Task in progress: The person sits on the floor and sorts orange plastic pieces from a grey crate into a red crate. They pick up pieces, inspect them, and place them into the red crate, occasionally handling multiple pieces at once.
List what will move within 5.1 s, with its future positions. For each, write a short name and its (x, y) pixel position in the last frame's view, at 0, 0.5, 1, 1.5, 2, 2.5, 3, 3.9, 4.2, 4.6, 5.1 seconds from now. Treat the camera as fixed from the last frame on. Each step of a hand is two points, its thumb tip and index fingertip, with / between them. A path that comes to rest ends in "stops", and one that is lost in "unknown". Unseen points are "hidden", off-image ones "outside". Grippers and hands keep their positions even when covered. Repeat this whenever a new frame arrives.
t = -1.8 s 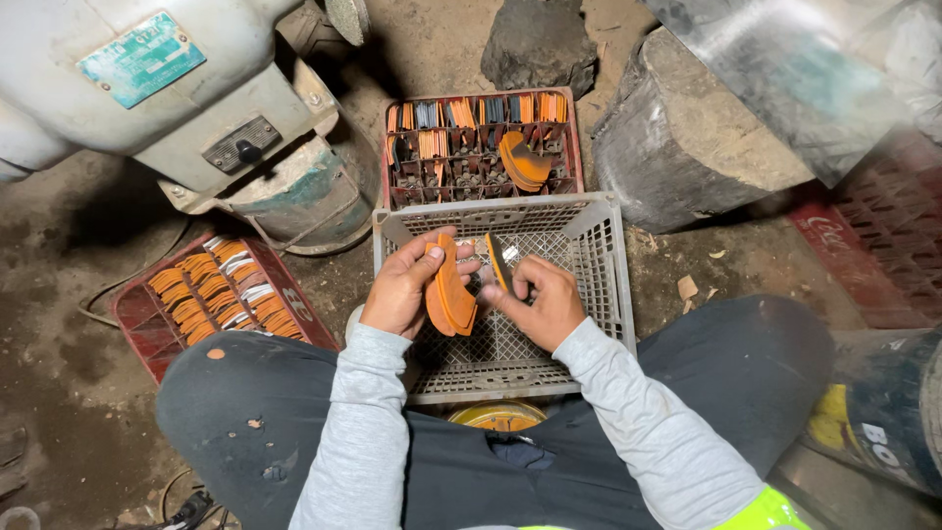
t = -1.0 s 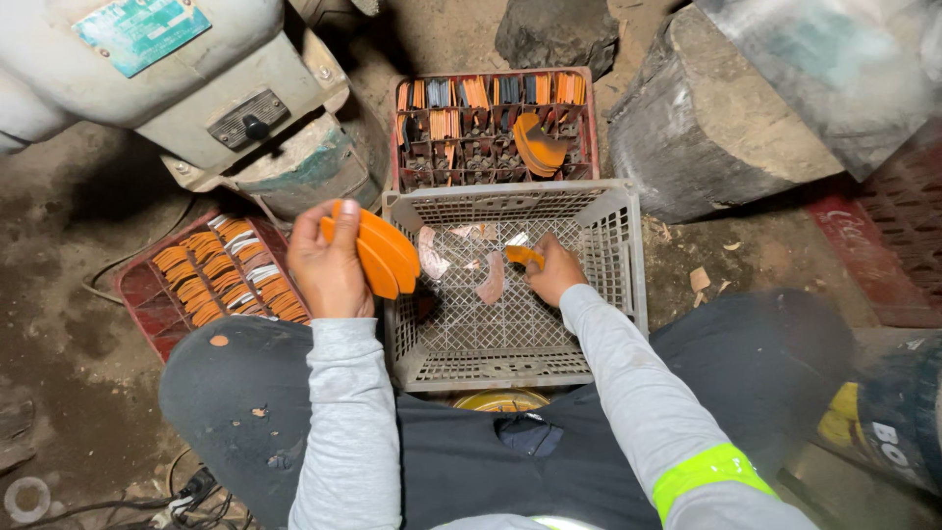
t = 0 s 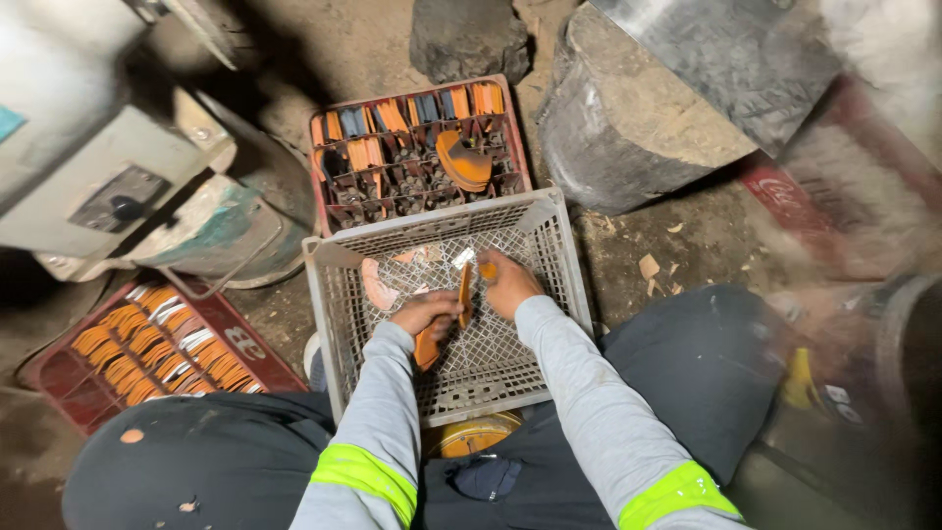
bunch of curved orange pieces: (427, 347) (415, 345) (360, 359) (381, 370) (372, 371) (378, 341) (387, 331) (277, 343) (234, 350) (244, 351) (232, 355)
curved orange piece with black face: (487, 271) (476, 266) (427, 304) (404, 313) (403, 326) (404, 303) (409, 296) (465, 153) (455, 153) (467, 157) (467, 157)
curved orange piece: (465, 294) (446, 251) (404, 321) (395, 321) (390, 337) (397, 310) (402, 303) (455, 159) (446, 158) hidden hidden
left hand: (455, 308)/(465, 300) (441, 283)/(448, 262) (371, 287)/(363, 275) (395, 299)/(401, 268) (370, 294)/(392, 266) (349, 288)/(369, 269) (362, 296)/(370, 264) (232, 274)/(243, 263) (175, 284)/(189, 270) (189, 284)/(201, 271) (182, 293)/(195, 276)
right hand: (496, 286)/(481, 261) (452, 307)/(461, 272) (426, 334)/(416, 307) (423, 343)/(398, 292) (408, 377)/(400, 326) (425, 347)/(418, 306) (432, 337)/(426, 299) (465, 183)/(471, 149) (465, 183)/(465, 149) (419, 183)/(431, 186) (384, 312)/(396, 283)

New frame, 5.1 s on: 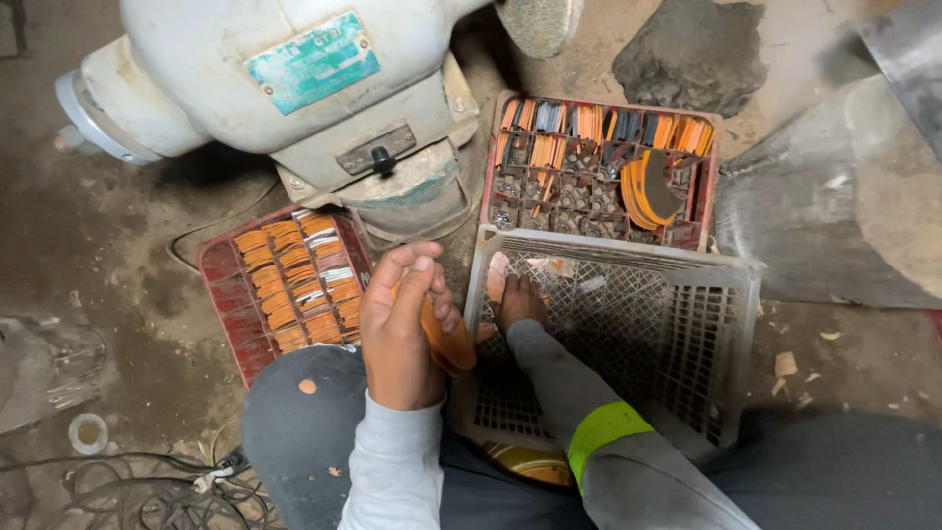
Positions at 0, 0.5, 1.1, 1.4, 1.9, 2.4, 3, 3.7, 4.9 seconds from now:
bunch of curved orange pieces: (447, 339) (449, 339) (554, 367) (564, 353) (570, 373) (575, 362) (563, 364) (551, 378) (535, 367)
curved orange piece with black face: (659, 185) (659, 185) (659, 185) (659, 185) (659, 185) (659, 185) (659, 185) (659, 185) (716, 207)
curved brownish-orange piece: (497, 277) (528, 300) (639, 356) (658, 356) (674, 405) (671, 371) (715, 362) (640, 372) (625, 385)
left hand: (423, 263)/(432, 249) (457, 264)/(461, 257) (562, 304)/(570, 303) (555, 317)/(564, 292) (552, 323)/(564, 305) (570, 307)/(579, 291) (560, 296)/(582, 286) (579, 307)/(579, 306) (567, 296)/(570, 297)
right hand: (492, 304)/(511, 280) (559, 289)/(555, 293) (639, 353)/(639, 344) (654, 350)/(649, 349) (659, 385)/(644, 375) (651, 355)/(647, 348) (679, 342)/(685, 334) (624, 328)/(624, 327) (758, 213)/(733, 197)

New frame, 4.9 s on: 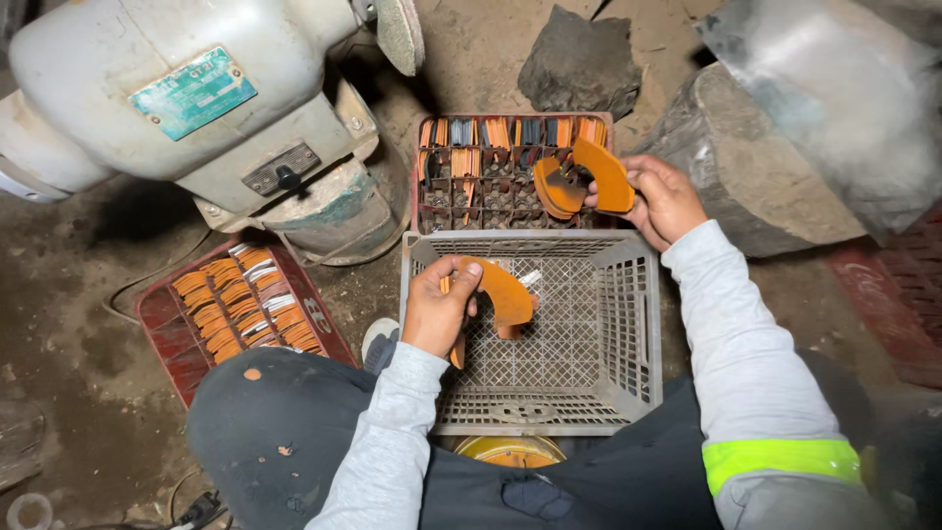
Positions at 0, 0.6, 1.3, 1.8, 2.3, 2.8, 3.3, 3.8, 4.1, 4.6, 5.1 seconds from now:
bunch of curved orange pieces: (459, 336) (456, 339) (478, 353) (468, 356) (465, 354) (477, 359) (473, 357) (441, 326) (380, 296) (403, 310) (450, 308)
curved orange piece with black face: (603, 177) (563, 215) (507, 303) (581, 305) (562, 298) (511, 309) (514, 298) (581, 171) (555, 175) (565, 183) (565, 183)
left hand: (478, 267)/(483, 270) (459, 261)/(472, 259) (486, 277)/(492, 265) (481, 282)/(506, 259) (491, 282)/(501, 268) (497, 285)/(507, 272) (489, 281)/(501, 272) (427, 250)/(436, 235) (336, 246)/(356, 228) (347, 252)/(382, 243) (422, 269)/(415, 247)
right hand: (636, 176)/(615, 166) (593, 216)/(570, 208) (519, 332)/(513, 308) (586, 331)/(572, 268) (551, 313)/(563, 262) (523, 335)/(512, 285) (523, 330)/(515, 293) (576, 192)/(588, 169) (558, 195)/(565, 169) (515, 333)/(536, 339) (506, 327)/(538, 294)

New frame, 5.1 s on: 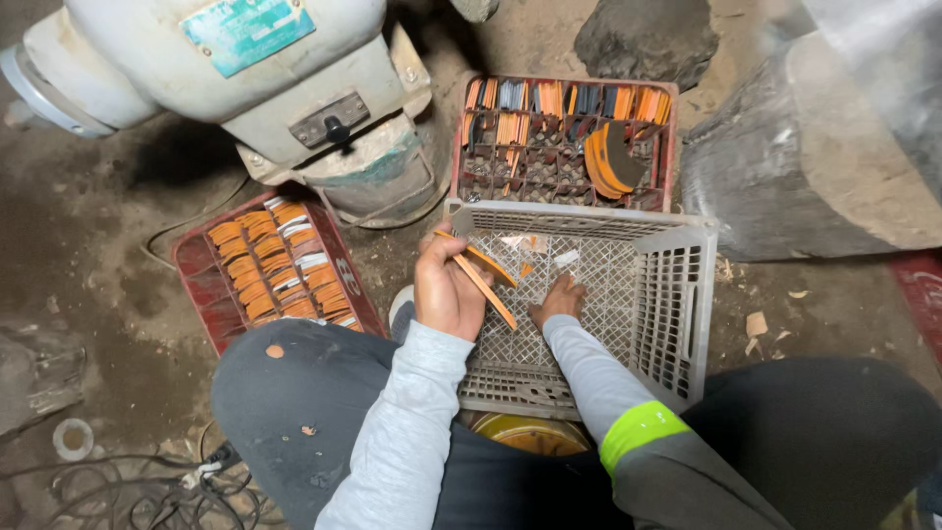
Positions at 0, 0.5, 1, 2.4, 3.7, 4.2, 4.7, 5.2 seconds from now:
bunch of curved orange pieces: (483, 284) (495, 293) (540, 354) (480, 298) (518, 315) (530, 358) (515, 360) (514, 344)
curved brownish-orange piece: (539, 312) (540, 265) (555, 345) hidden hidden hidden hidden hidden
left hand: (456, 242)/(449, 219) (487, 241)/(474, 220) (524, 273)/(541, 285) (443, 238)/(458, 243) (509, 244)/(510, 230) (526, 279)/(544, 273) (516, 270)/(535, 281) (501, 264)/(520, 275)
right hand: (531, 307)/(567, 275) (544, 263)/(554, 249) (534, 358)/(552, 338) (520, 166)/(523, 165) (576, 233)/(566, 237) (572, 312)/(579, 305) (544, 362)/(554, 332) (598, 310)/(583, 297)

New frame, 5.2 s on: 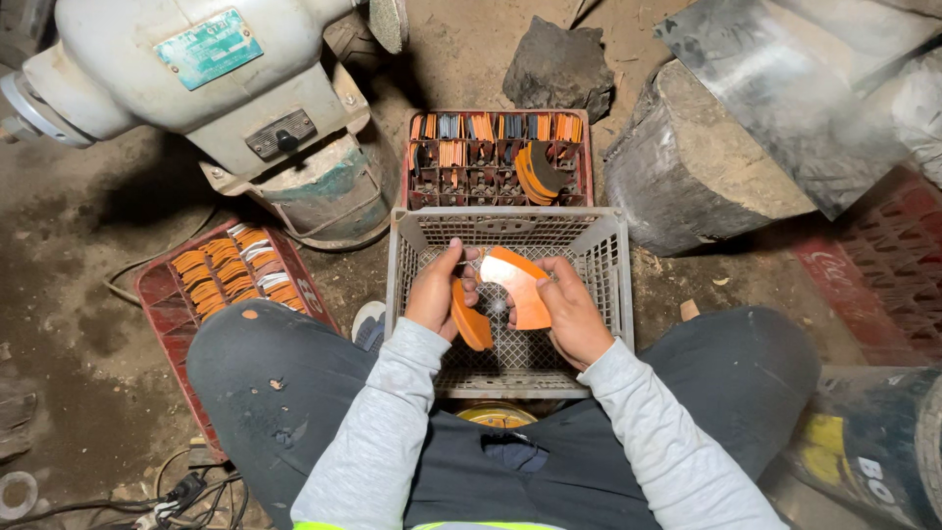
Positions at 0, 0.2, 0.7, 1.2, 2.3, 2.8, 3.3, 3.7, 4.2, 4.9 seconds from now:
bunch of curved orange pieces: (469, 318) (470, 311) (490, 292) (489, 276) (498, 286) (494, 287) (498, 294) (490, 288) (485, 293) (478, 299)
left hand: (454, 245)/(472, 256) (457, 264)/(462, 255) (456, 256)/(469, 245) (478, 265)/(483, 241) (476, 266)/(482, 246) (469, 267)/(473, 247) (471, 263)/(480, 246) (465, 259)/(478, 243) (466, 264)/(472, 248) (452, 264)/(459, 253)
right hand: (539, 279)/(527, 271) (520, 285)/(518, 265) (485, 312)/(486, 279) (500, 311)/(498, 270) (522, 288)/(514, 262) (516, 288)/(521, 270) (505, 317)/(478, 281) (512, 286)/(516, 243) (508, 289)/(502, 260) (524, 281)/(514, 256)

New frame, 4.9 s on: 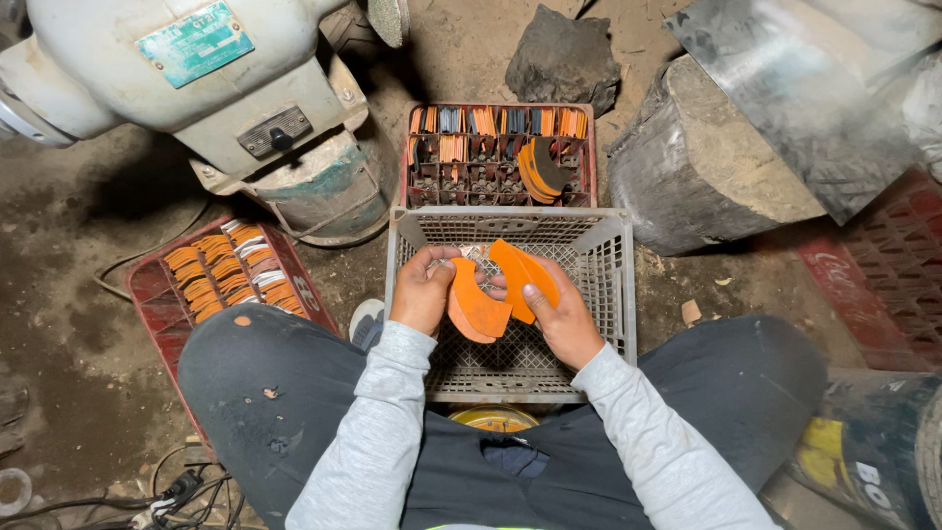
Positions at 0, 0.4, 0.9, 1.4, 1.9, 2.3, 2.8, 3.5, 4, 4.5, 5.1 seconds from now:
bunch of curved orange pieces: (478, 302) (484, 302) (475, 314) (461, 343) (458, 339) (458, 340) (467, 316) (487, 302) (493, 297) (485, 302) (432, 313)
left hand: (451, 265)/(459, 253) (461, 266)/(477, 253) (469, 259)/(469, 258) (468, 260)/(480, 252) (462, 260)/(470, 248) (469, 261)/(479, 250) (451, 267)/(466, 255) (458, 271)/(471, 250) (462, 269)/(471, 252) (457, 260)/(462, 258) (422, 239)/(438, 242)
right hand: (526, 285)/(515, 259) (557, 267)/(533, 261) (527, 293)/(521, 287) (509, 295)/(514, 282) (497, 322)/(493, 294) (494, 328)/(494, 294) (513, 306)/(509, 280) (513, 309)/(507, 283) (520, 293)/(515, 272) (508, 298)/(522, 279) (545, 275)/(543, 264)

